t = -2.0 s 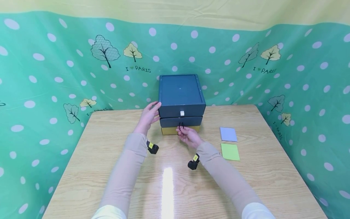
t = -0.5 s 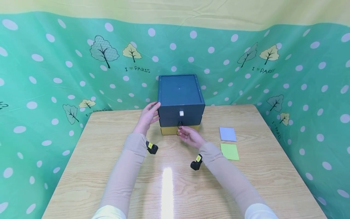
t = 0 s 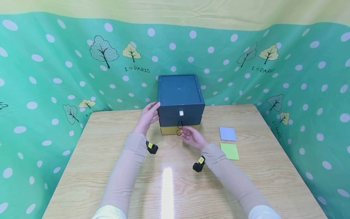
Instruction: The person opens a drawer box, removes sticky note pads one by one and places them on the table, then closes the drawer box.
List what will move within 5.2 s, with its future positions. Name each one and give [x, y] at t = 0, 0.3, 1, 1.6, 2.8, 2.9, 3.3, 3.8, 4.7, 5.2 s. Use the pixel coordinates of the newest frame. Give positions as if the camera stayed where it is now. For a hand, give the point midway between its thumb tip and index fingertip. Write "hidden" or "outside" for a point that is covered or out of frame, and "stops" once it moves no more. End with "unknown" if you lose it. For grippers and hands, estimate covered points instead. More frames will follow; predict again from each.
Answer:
right hand: [182, 128] [184, 131] [187, 133] [179, 132] [176, 134] stops

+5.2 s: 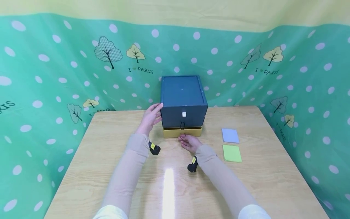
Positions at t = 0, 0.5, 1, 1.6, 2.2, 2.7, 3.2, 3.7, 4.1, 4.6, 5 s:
right hand: [179, 137] [179, 139] [179, 141] [179, 143] [179, 144] [180, 146] [180, 148] [180, 150] [180, 151] stops

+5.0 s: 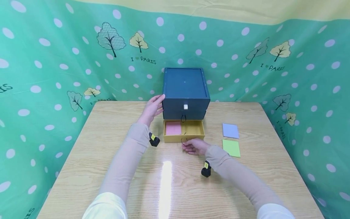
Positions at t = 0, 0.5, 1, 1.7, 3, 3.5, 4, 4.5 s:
right hand: [181, 146] [181, 148] [181, 149] [181, 150] [182, 153] [183, 155] [182, 158] [183, 161]

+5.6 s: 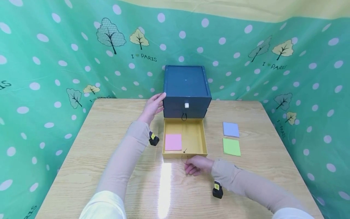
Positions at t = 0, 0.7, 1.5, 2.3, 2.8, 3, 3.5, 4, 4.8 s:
pink sticky note pad: [173, 142] [173, 142] [173, 142] [173, 142] [173, 142] [173, 142] [180, 145] stops
right hand: [183, 168] [182, 171] [184, 143] [174, 134] [175, 139] stops

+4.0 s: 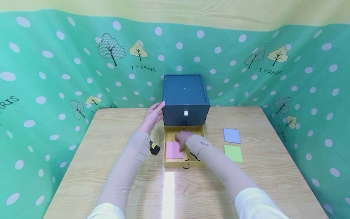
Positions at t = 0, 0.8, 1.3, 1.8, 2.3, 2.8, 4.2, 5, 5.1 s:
pink sticky note pad: [174, 150] [174, 150] [175, 148] [177, 144] [179, 143] [180, 142] [188, 142] [198, 143] [200, 144]
right hand: [177, 149] [177, 147] [177, 144] [180, 138] [182, 138] [183, 137] [191, 136] [201, 138] [203, 139]

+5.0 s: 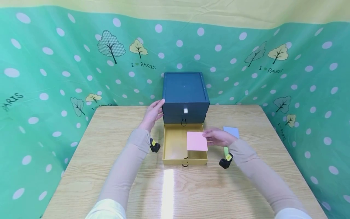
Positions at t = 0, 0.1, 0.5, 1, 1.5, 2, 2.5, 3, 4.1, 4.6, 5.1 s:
pink sticky note pad: [197, 141] [200, 142] [214, 142] [226, 152] [233, 162] [235, 169] [236, 171] stops
right hand: [200, 136] [202, 137] [217, 137] [229, 148] [236, 158] [239, 163] [240, 166] [243, 167] [242, 167] [243, 165] [234, 155]

